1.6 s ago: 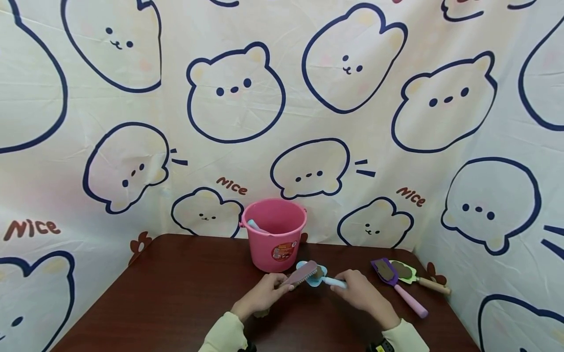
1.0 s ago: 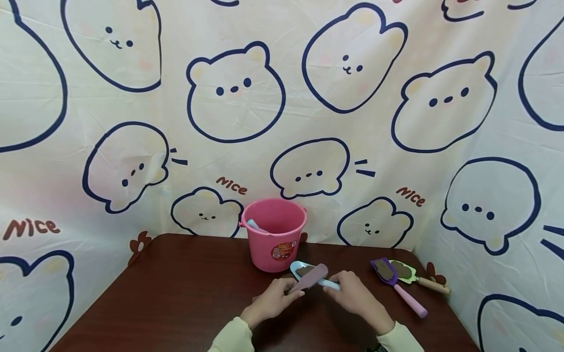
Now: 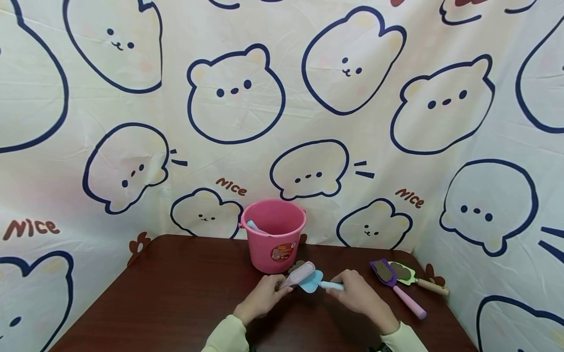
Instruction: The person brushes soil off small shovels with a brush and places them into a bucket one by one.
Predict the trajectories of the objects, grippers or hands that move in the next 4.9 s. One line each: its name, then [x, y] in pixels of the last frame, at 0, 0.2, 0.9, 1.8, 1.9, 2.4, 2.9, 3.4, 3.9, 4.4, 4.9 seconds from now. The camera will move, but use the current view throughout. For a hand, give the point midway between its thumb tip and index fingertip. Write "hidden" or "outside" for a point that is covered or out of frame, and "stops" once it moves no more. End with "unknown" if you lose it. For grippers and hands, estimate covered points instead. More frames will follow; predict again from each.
pink brush: [297, 275] [292, 272] [287, 268] [308, 275] [309, 278] [309, 279] [304, 278] [299, 277] [292, 273] [287, 272] [300, 275]
flat brown soil patch: [297, 265] [300, 272] [308, 295] stops
left hand: [285, 290] [281, 287] [277, 281] [297, 289] [299, 291] [300, 292] [294, 288] [288, 290] [280, 288] [276, 286] [289, 287]

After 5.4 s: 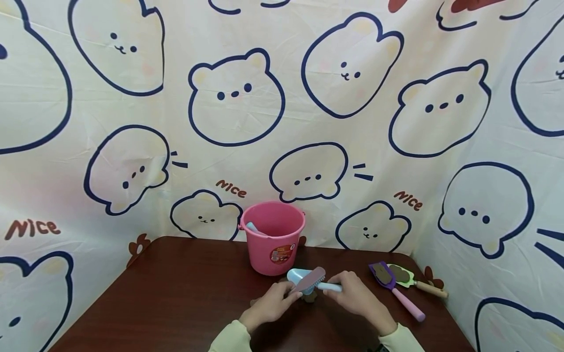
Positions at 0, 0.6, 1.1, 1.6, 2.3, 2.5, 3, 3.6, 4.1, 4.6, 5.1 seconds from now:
pink brush: [308, 282] [303, 280] [296, 276] [288, 272] [285, 268] [287, 267] [296, 271] [307, 277] [303, 278] [289, 272] [284, 270]
left hand: [297, 295] [294, 293] [285, 291] [276, 286] [274, 282] [275, 282] [285, 286] [296, 290] [294, 291] [278, 287] [274, 283]

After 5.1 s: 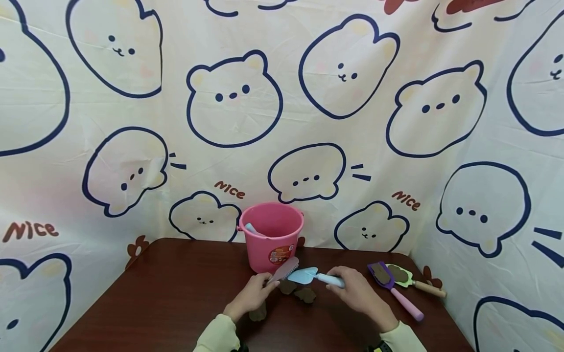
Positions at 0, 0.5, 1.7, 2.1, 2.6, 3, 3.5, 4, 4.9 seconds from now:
pink brush: [283, 271] [293, 269] [289, 273] [283, 271] [293, 270] [302, 276] [292, 274] [282, 272] [283, 274]
light blue shovel: [315, 277] [314, 278] [315, 277] [316, 274] [314, 278] [314, 282] [317, 277] [321, 271] [308, 226]
left hand: [273, 284] [282, 284] [278, 286] [272, 285] [281, 284] [292, 289] [281, 288] [270, 285] [270, 288]
right hand: [321, 283] [320, 285] [322, 283] [323, 283] [320, 284] [318, 287] [323, 283] [326, 278] [311, 238]

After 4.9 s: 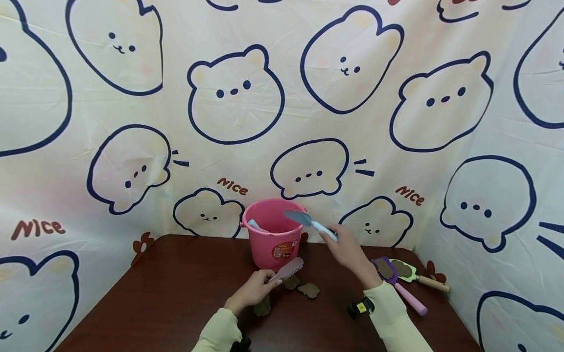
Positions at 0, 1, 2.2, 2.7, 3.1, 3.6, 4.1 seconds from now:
light blue shovel: [310, 222] [287, 226] [288, 229] hidden hidden hidden hidden
right hand: [314, 234] [282, 222] [295, 220] [345, 254] [392, 280] [397, 297] [395, 294]

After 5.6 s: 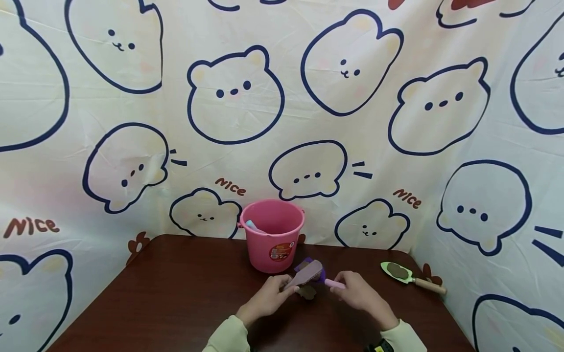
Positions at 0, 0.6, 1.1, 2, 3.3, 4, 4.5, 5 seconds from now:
pink brush: [304, 275] [304, 280] [299, 275] [279, 267] [304, 279] [293, 272] [284, 270] [294, 271]
flat brown soil patch: [304, 265] [298, 272] [307, 282] hidden hidden hidden hidden hidden
left hand: [292, 289] [291, 294] [286, 290] [268, 281] [291, 293] [279, 287] [271, 283] [281, 285]

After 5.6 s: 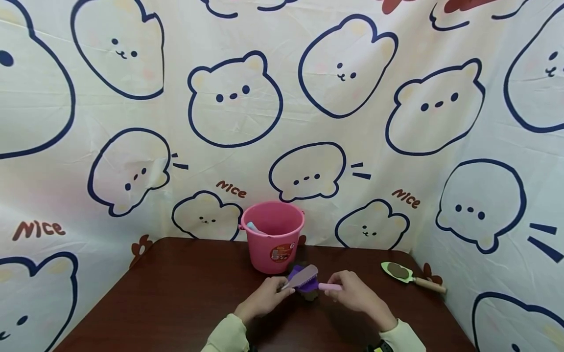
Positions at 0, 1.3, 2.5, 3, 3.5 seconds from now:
pink brush: [300, 278] [286, 271] stops
purple shovel with pink handle: [316, 286] [330, 230] [289, 228] [282, 230] [284, 230]
left hand: [287, 292] [272, 285] stops
right hand: [319, 292] [332, 239] [280, 226] [279, 230] [298, 214]

